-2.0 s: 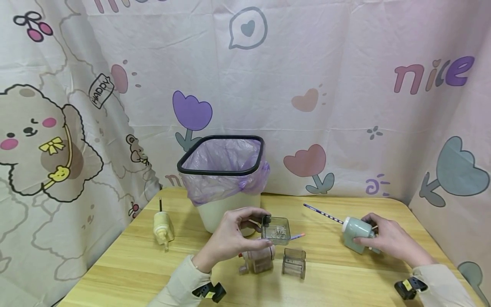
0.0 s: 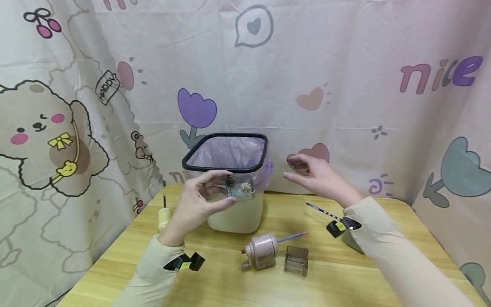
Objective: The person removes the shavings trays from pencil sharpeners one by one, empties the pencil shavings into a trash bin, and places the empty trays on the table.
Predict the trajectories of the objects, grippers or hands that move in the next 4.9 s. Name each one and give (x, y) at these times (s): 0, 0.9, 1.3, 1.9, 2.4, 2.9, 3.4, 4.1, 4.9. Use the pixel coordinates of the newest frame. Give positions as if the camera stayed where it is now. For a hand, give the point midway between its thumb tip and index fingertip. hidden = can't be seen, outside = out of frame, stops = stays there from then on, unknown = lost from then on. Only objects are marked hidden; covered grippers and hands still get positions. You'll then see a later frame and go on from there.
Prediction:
clear gray-green shavings tray: (241, 187) (216, 170) (211, 164) (205, 156) (202, 154) (202, 152) (199, 152) stops
left hand: (228, 190) (202, 172) (197, 165) (192, 156) (190, 152) (190, 150) (189, 150) (184, 150) (188, 150)
right hand: (283, 167) (255, 152) stops

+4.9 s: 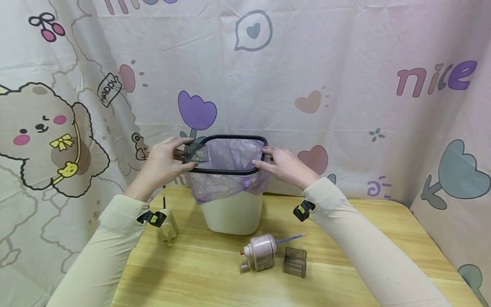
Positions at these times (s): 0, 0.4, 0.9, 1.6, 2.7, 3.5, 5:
left hand: (188, 152) (190, 151) (192, 150) (194, 150) (196, 149) stops

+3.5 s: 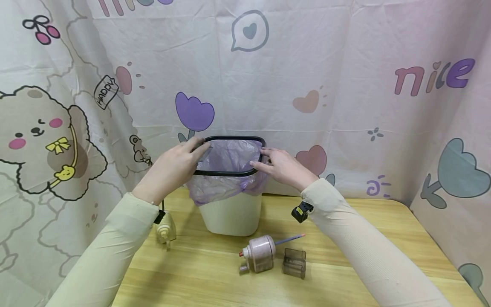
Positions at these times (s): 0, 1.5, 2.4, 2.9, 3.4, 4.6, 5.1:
clear gray-green shavings tray: (202, 153) (203, 154) (201, 154) (198, 153) (200, 152) (246, 165) (265, 176)
left hand: (196, 150) (196, 150) (194, 151) (192, 151) (193, 152) (240, 167) (257, 178)

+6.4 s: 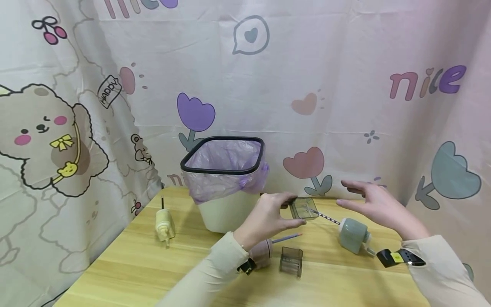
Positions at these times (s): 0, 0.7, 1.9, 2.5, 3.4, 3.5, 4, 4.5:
clear gray-green shavings tray: (304, 208) (315, 223) (332, 245) (331, 257) (336, 256) stops
left hand: (299, 212) (311, 227) (328, 252) (329, 264) stops
right hand: (336, 192) (346, 202) (353, 209) stops

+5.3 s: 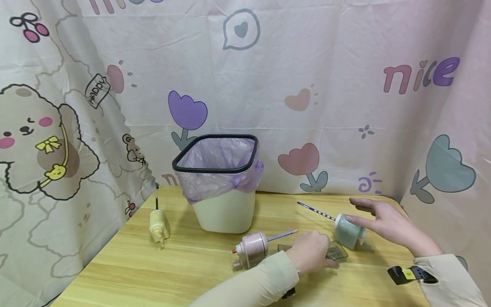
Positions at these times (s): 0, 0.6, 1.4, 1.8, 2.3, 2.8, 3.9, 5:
left hand: (329, 265) (326, 262) (315, 257) (302, 250) (280, 236) (259, 226) (216, 213) (177, 208)
right hand: (347, 211) (344, 211) (332, 212) (322, 214) (308, 218) (300, 225) (291, 246) (290, 260)

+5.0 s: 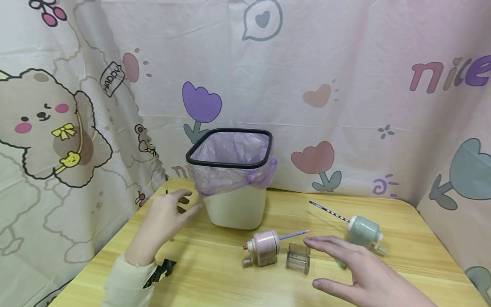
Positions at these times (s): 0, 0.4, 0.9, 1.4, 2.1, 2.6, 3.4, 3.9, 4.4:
left hand: (190, 202) (182, 199) (177, 199) (174, 204) (170, 210) (168, 211) (167, 209) (161, 210) (157, 217)
right hand: (307, 262) (309, 265) (303, 268) (295, 273) (291, 279) (291, 279) (287, 279) stops

